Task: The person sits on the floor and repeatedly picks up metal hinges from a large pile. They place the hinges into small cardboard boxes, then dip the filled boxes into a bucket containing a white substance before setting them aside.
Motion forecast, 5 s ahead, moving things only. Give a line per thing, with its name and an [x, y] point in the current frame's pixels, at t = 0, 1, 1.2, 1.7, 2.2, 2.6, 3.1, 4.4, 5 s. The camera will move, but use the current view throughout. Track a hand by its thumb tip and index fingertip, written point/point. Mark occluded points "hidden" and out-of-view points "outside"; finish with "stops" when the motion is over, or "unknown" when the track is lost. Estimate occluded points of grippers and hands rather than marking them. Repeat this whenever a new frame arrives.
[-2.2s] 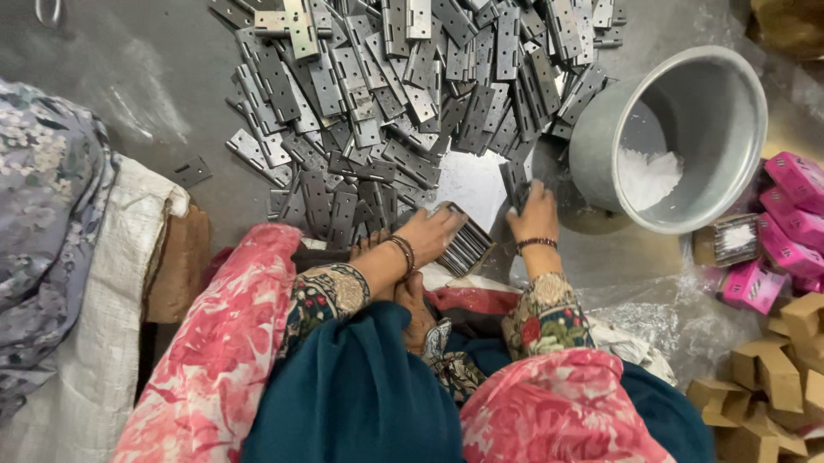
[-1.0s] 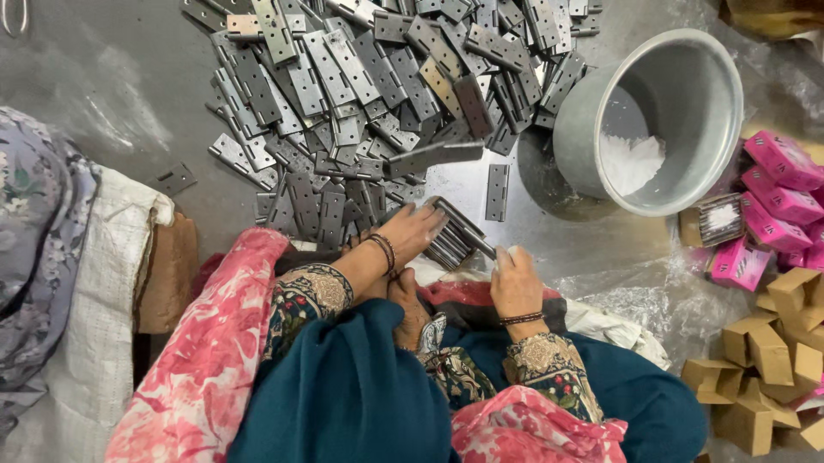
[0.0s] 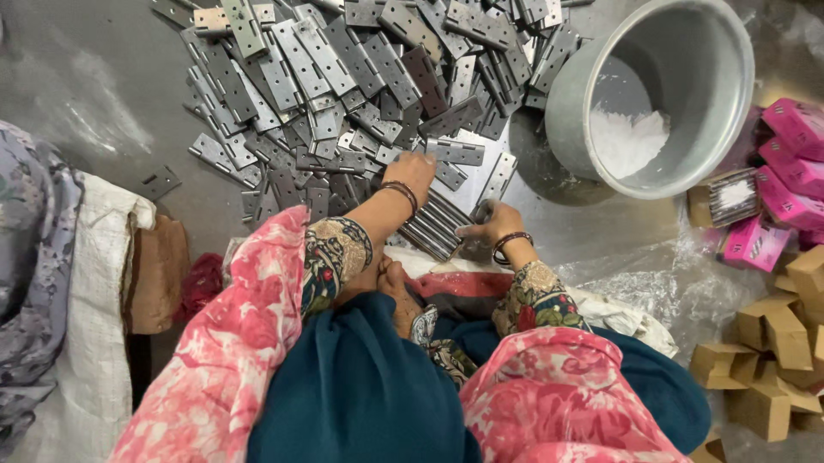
small cardboard box: [434, 225] [434, 225] [434, 225] [434, 225] [434, 225] [434, 225] [421, 224] [671, 204] [671, 204]
metal hinge: [497, 183] [497, 183] [497, 183] [497, 183] [497, 183] [481, 187] [420, 194] hidden [708, 130]
left hand: [423, 190]/[427, 168] [365, 194]/[370, 164] stops
right hand: [460, 235]/[483, 222] [596, 152]/[592, 145] [606, 148]/[599, 143] [454, 213]/[456, 198] [489, 206]/[498, 188] [486, 192]/[507, 182] [431, 200]/[444, 168] [654, 268]/[661, 256] [665, 435]/[683, 439]

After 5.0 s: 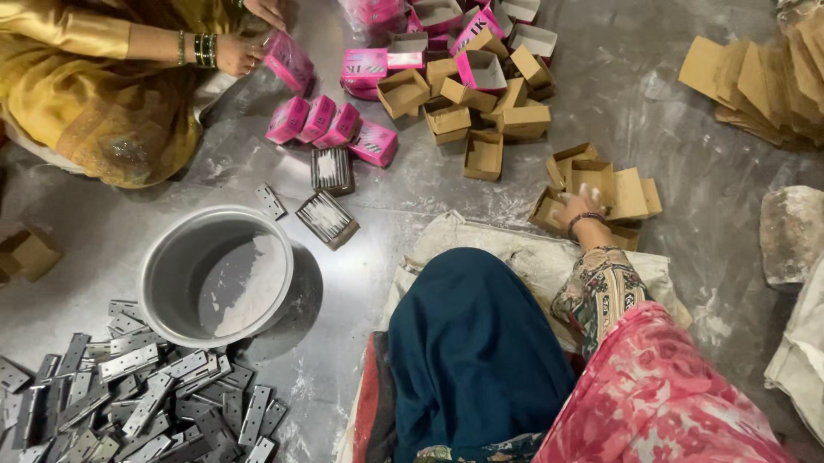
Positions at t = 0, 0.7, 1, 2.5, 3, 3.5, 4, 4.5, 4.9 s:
small cardboard box: [554, 210] [315, 353] [309, 428] [325, 421] [321, 417] [317, 424] [325, 436] [322, 424] [315, 436]
metal hinge: hidden hidden hidden [259, 432] [301, 349] [332, 430] [337, 428] [342, 427] hidden
metal hinge: hidden hidden hidden outside outside outside outside [300, 358] [326, 422]
right hand: [549, 212]/[557, 193] [360, 362]/[359, 355] [311, 400]/[304, 401] [282, 416]/[273, 411] [308, 357]/[305, 339] [343, 423]/[341, 417] outside/[239, 462] [309, 366]/[312, 357] [323, 413]/[326, 410]

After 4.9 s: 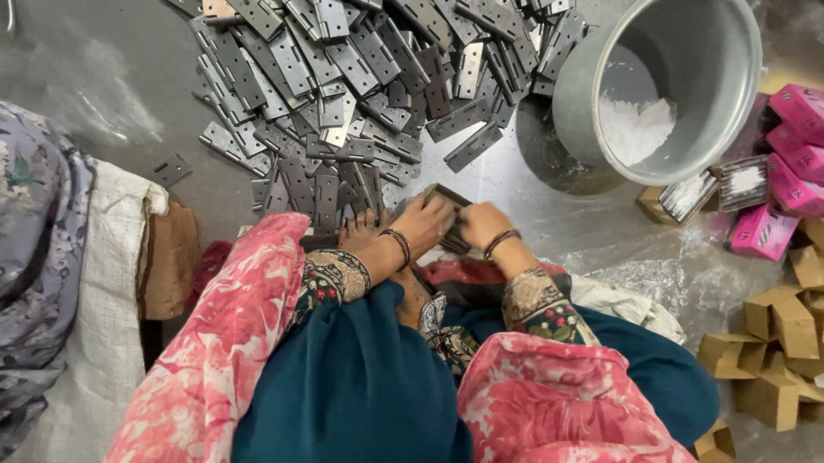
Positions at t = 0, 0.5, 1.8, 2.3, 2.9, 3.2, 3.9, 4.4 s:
metal hinge: [472, 147] [516, 168] hidden hidden hidden hidden hidden hidden
metal hinge: [457, 120] [457, 120] [536, 187] [454, 223] hidden hidden hidden hidden
metal hinge: hidden hidden [439, 109] [439, 109] [437, 106] [477, 158] [459, 211] [454, 210]
right hand: [466, 217]/[465, 216] [516, 186]/[530, 166] [538, 185]/[547, 183] [470, 217]/[471, 211] [428, 121]/[447, 90] [488, 184]/[494, 161] [478, 219]/[474, 205] [469, 223]/[463, 201]

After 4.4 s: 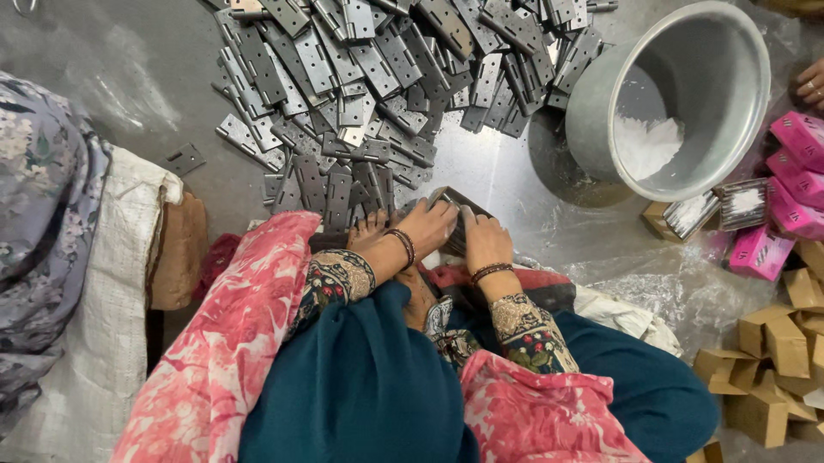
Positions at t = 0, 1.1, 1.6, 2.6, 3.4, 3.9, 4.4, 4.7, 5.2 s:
metal hinge: hidden [555, 202] [460, 208] hidden hidden hidden hidden hidden hidden
metal hinge: hidden hidden hidden hidden [493, 197] [524, 217] [462, 211] [459, 208] hidden
metal hinge: hidden hidden hidden hidden [493, 144] [493, 144] [493, 144] [493, 144] [476, 180]
left hand: [443, 231]/[452, 216] [445, 234]/[470, 218] [447, 233]/[450, 221] [446, 234]/[465, 210] [443, 233]/[464, 209] [444, 233]/[458, 210] [445, 231]/[463, 209] [446, 229]/[464, 203] [446, 236]/[448, 220]
right hand: [474, 232]/[469, 210] [544, 217]/[554, 208] [480, 225]/[479, 223] [489, 197]/[484, 187] [519, 225]/[515, 208] [522, 224]/[529, 228] [482, 229]/[481, 224] [473, 227]/[476, 220] [487, 202]/[492, 182]

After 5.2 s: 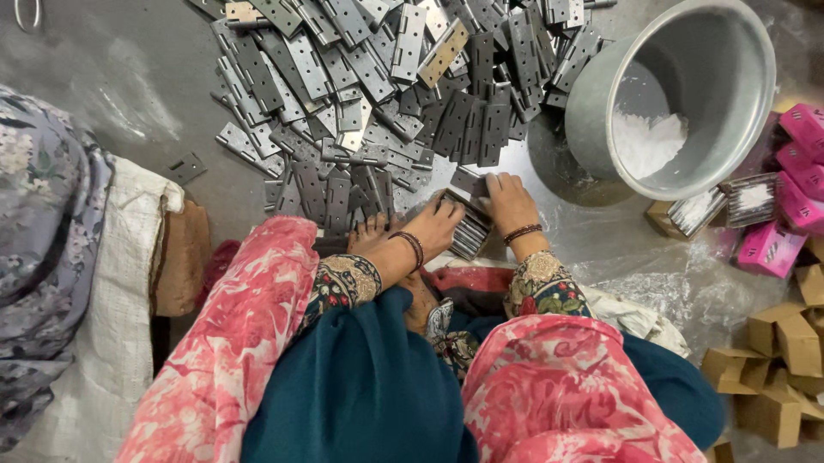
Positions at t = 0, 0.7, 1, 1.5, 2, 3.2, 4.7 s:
metal hinge: [471, 183] [464, 210] [462, 203] hidden hidden hidden hidden
metal hinge: hidden hidden hidden [492, 137] [497, 142] [500, 215] [461, 201]
left hand: [445, 237]/[447, 221] [444, 233]/[447, 215] [446, 229]/[450, 211] [448, 228]/[466, 202] [447, 235]/[453, 220] [453, 203]/[454, 190] [447, 201]/[452, 187]
right hand: [486, 202]/[491, 181] [484, 224]/[486, 215] [476, 218]/[475, 211] [480, 203]/[482, 186] [484, 171]/[510, 156] [499, 223]/[505, 216] [477, 235]/[474, 213]

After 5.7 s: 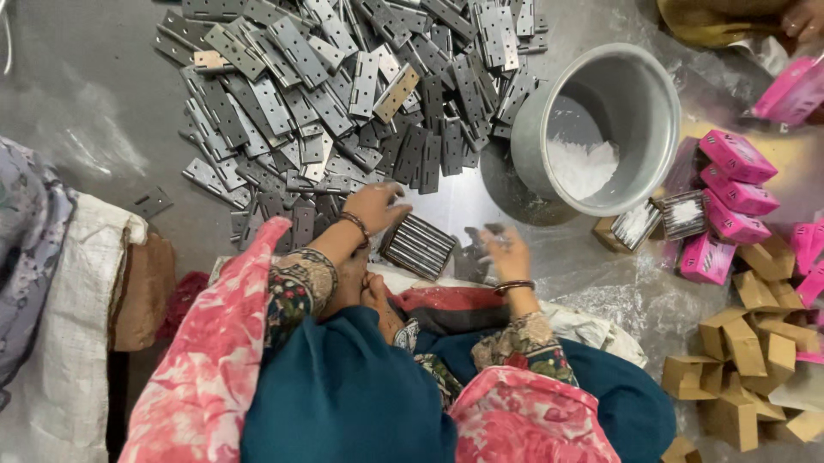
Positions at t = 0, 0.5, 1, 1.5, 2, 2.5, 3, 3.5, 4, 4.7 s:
small cardboard box: [418, 247] [418, 247] [418, 247] [418, 247] [409, 238] [492, 253] [631, 241] [645, 233] stops
small cardboard box: hidden hidden hidden hidden hidden [644, 449] [644, 449] [644, 449] [647, 442] [432, 226]
left hand: [405, 210]/[398, 195] [355, 216]/[356, 193] [354, 220]/[355, 197] [354, 219]/[355, 195] [353, 220]/[355, 195] [353, 220]/[359, 195] [355, 219]/[362, 196] unknown
right hand: [486, 231]/[488, 220] [553, 166]/[551, 157] [583, 163]/[582, 158] [437, 234]/[437, 221] [414, 258]/[407, 226] [478, 277]/[467, 243] [611, 253]/[605, 234] [675, 325]/[689, 313] [625, 394]/[629, 399] [438, 250]/[432, 240]

